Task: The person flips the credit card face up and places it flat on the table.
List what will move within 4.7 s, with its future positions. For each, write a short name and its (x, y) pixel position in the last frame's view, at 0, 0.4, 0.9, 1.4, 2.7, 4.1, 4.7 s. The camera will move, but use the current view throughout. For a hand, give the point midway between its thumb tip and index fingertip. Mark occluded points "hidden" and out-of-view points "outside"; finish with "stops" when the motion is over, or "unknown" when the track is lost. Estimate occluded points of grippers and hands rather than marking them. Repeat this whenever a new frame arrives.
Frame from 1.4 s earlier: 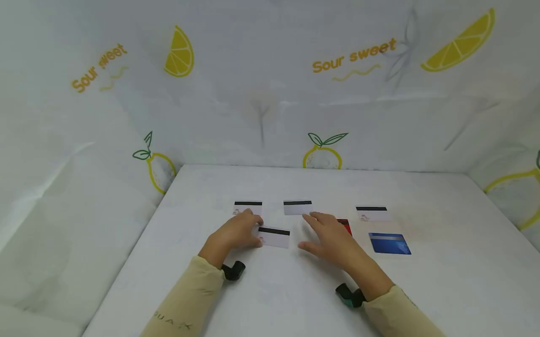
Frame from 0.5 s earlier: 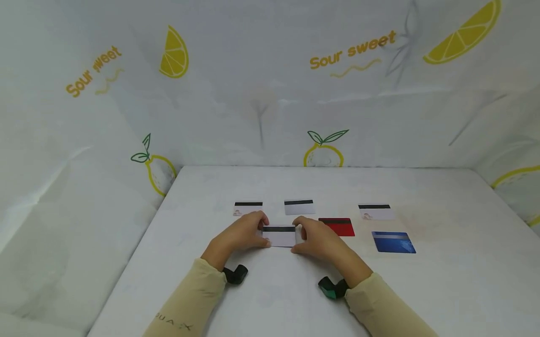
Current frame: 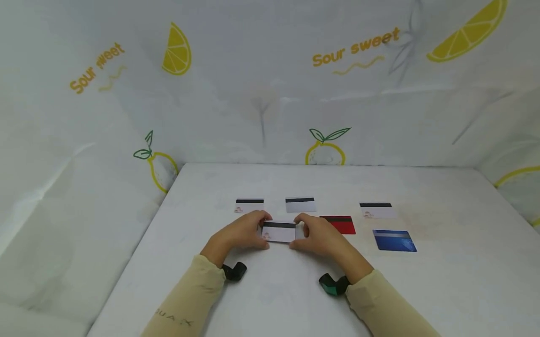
left hand: (276, 235) (275, 234) (280, 236) (286, 229) (289, 235) (276, 238) (278, 239)
right hand: (298, 236) (298, 237) (294, 235) (293, 230) (288, 222) (299, 236) (301, 241)

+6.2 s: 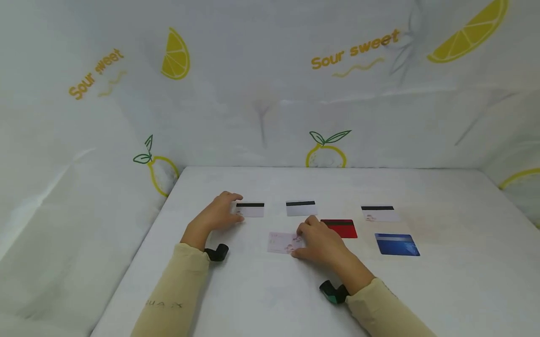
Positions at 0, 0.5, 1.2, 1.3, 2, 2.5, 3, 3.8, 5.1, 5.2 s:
pale pink patterned card: (250, 210) (250, 210) (250, 212) (250, 212) (249, 211) (249, 210) (249, 210) (254, 203) stops
right hand: (302, 248) (302, 247) (264, 212) (264, 213) (265, 213) (263, 211) (262, 211) (260, 203) (257, 195) (257, 195)

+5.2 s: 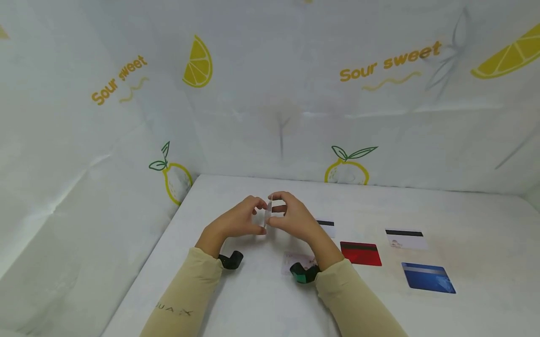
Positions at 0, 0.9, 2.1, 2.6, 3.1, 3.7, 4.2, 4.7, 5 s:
pale pink patterned card: (268, 214) (269, 226) (269, 232) (269, 233) (271, 234) (271, 234) hidden hidden hidden
left hand: (272, 222) (265, 228) (265, 236) (264, 236) (264, 235) (277, 229) (313, 225) stops
right hand: (274, 209) (282, 230) (282, 237) (282, 237) (313, 227) (337, 227) stops

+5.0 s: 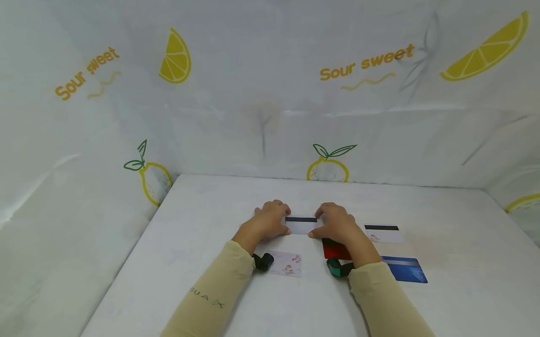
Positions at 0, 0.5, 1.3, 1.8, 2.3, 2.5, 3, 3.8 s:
pale bluish-white card: (301, 226) (300, 224) (302, 223) (304, 222) (307, 222) (306, 221) (308, 219) (305, 212)
left hand: (296, 225) (296, 225) (296, 225) (298, 224) (304, 224) (305, 223) (305, 219) (309, 223)
right hand: (320, 226) (318, 225) (319, 226) (316, 223) (309, 224) (308, 222) (310, 219) (306, 211)

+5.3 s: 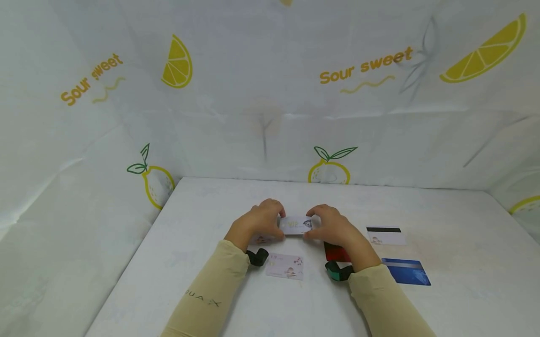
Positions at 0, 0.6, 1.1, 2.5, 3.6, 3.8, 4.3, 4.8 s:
left hand: (290, 229) (289, 234) (288, 233) (289, 234) (319, 245) (328, 252) stops
right hand: (312, 227) (311, 235) (311, 234) (331, 245) (358, 258) (357, 259) (356, 265) (360, 264)

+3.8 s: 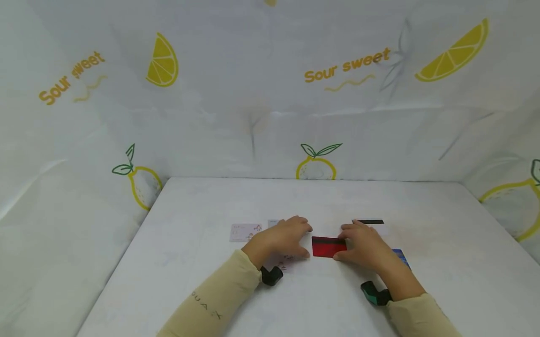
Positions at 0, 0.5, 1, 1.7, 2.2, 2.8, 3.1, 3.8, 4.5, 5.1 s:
red VIP card: (330, 247) (325, 249) (326, 249) (326, 247) (326, 244) (330, 240) (331, 239) (333, 235) (330, 229) (330, 230)
left hand: (316, 246) (317, 250) (317, 249) (317, 249) (317, 248) (323, 242) (327, 241) (329, 238) (329, 240) (324, 242)
right hand: (343, 252) (343, 257) (346, 256) (344, 253) (344, 250) (336, 242) (332, 240) (335, 237) (336, 228) (343, 226)

